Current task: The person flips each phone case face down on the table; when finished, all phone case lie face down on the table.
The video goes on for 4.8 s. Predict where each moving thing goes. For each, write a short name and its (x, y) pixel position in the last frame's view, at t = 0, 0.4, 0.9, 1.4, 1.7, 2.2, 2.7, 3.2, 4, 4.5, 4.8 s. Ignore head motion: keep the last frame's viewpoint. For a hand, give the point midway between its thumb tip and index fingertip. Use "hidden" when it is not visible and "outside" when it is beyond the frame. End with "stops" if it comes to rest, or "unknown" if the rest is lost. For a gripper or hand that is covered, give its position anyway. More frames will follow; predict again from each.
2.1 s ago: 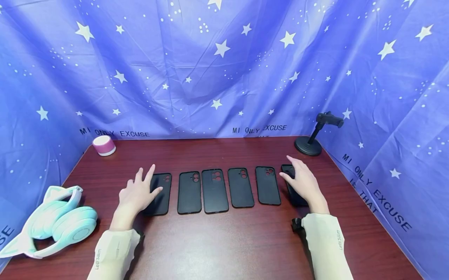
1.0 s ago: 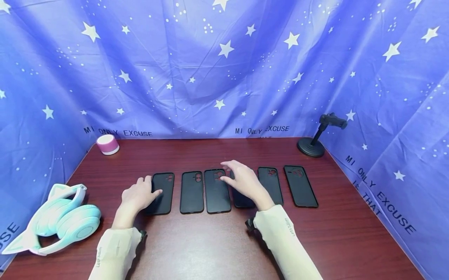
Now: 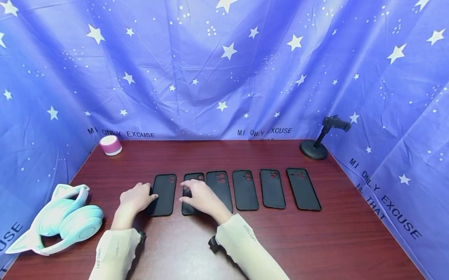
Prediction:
left hand: (154, 194) (155, 194) (153, 195) (154, 191) (153, 189) (157, 188) (159, 186) (164, 188) (161, 192) stops
right hand: (182, 193) (175, 194) (171, 198) (172, 197) (170, 198) (166, 196) (165, 194) (165, 193) (173, 192) (177, 192) (176, 193)

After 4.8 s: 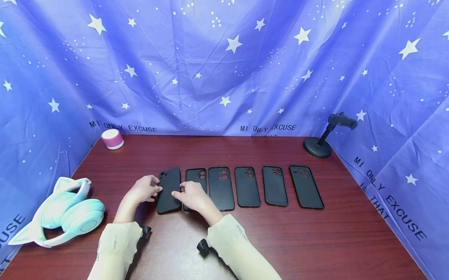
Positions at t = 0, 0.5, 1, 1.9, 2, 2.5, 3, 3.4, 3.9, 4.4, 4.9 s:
left hand: (161, 188) (160, 186) (176, 182) (188, 180) (189, 180) (190, 179) (189, 176) (186, 176) (188, 174) (189, 171) (191, 172)
right hand: (178, 189) (180, 186) (197, 178) (205, 180) (204, 180) (204, 180) (205, 179) (202, 180) (196, 183) stops

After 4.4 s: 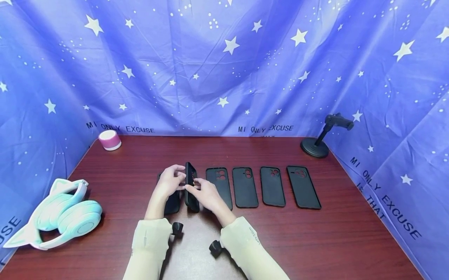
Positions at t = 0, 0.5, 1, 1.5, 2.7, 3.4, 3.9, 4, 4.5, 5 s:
left hand: (187, 172) (189, 173) (190, 176) (188, 179) (195, 176) (213, 182) (214, 181) (214, 181) (212, 178) (209, 178)
right hand: (192, 183) (191, 183) (195, 181) (203, 184) (212, 178) (226, 176) stops

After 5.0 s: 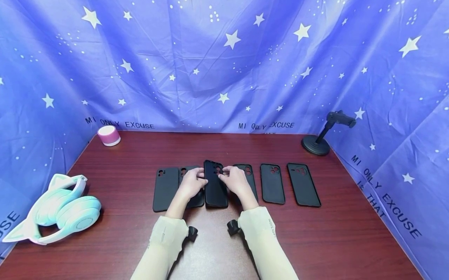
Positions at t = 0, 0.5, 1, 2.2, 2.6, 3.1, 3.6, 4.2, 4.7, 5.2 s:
left hand: (208, 175) (210, 173) (211, 171) (215, 178) (215, 178) (214, 176) (213, 174) (212, 173) (222, 170) (238, 174)
right hand: (223, 173) (221, 173) (218, 171) (219, 169) (224, 167) (229, 171) (228, 175) (228, 179) (240, 169) (260, 169)

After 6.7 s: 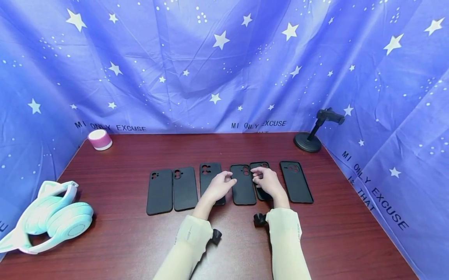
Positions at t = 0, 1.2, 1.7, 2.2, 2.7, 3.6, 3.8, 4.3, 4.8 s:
black phone case: (243, 184) (239, 181) (238, 179) (237, 179) (237, 178) (237, 176) (237, 176) (241, 176) (240, 180)
left hand: (237, 177) (235, 174) (233, 171) (229, 167) (228, 167) (234, 171) (236, 171) (235, 175) (235, 175)
right hand: (256, 176) (250, 174) (250, 173) (246, 173) (242, 173) (238, 169) (238, 169) (246, 167) (251, 175)

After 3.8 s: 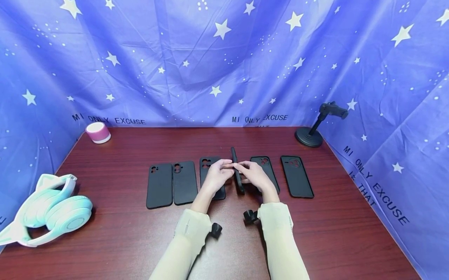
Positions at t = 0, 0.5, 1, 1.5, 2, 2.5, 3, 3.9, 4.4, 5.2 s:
left hand: (236, 166) (236, 170) (236, 170) (236, 170) (241, 167) (259, 166) (263, 169) (261, 169) (262, 170) (266, 169)
right hand: (239, 164) (246, 162) (252, 170) (251, 174) (257, 165) (277, 164) (276, 169) (278, 170) (276, 166) (271, 163)

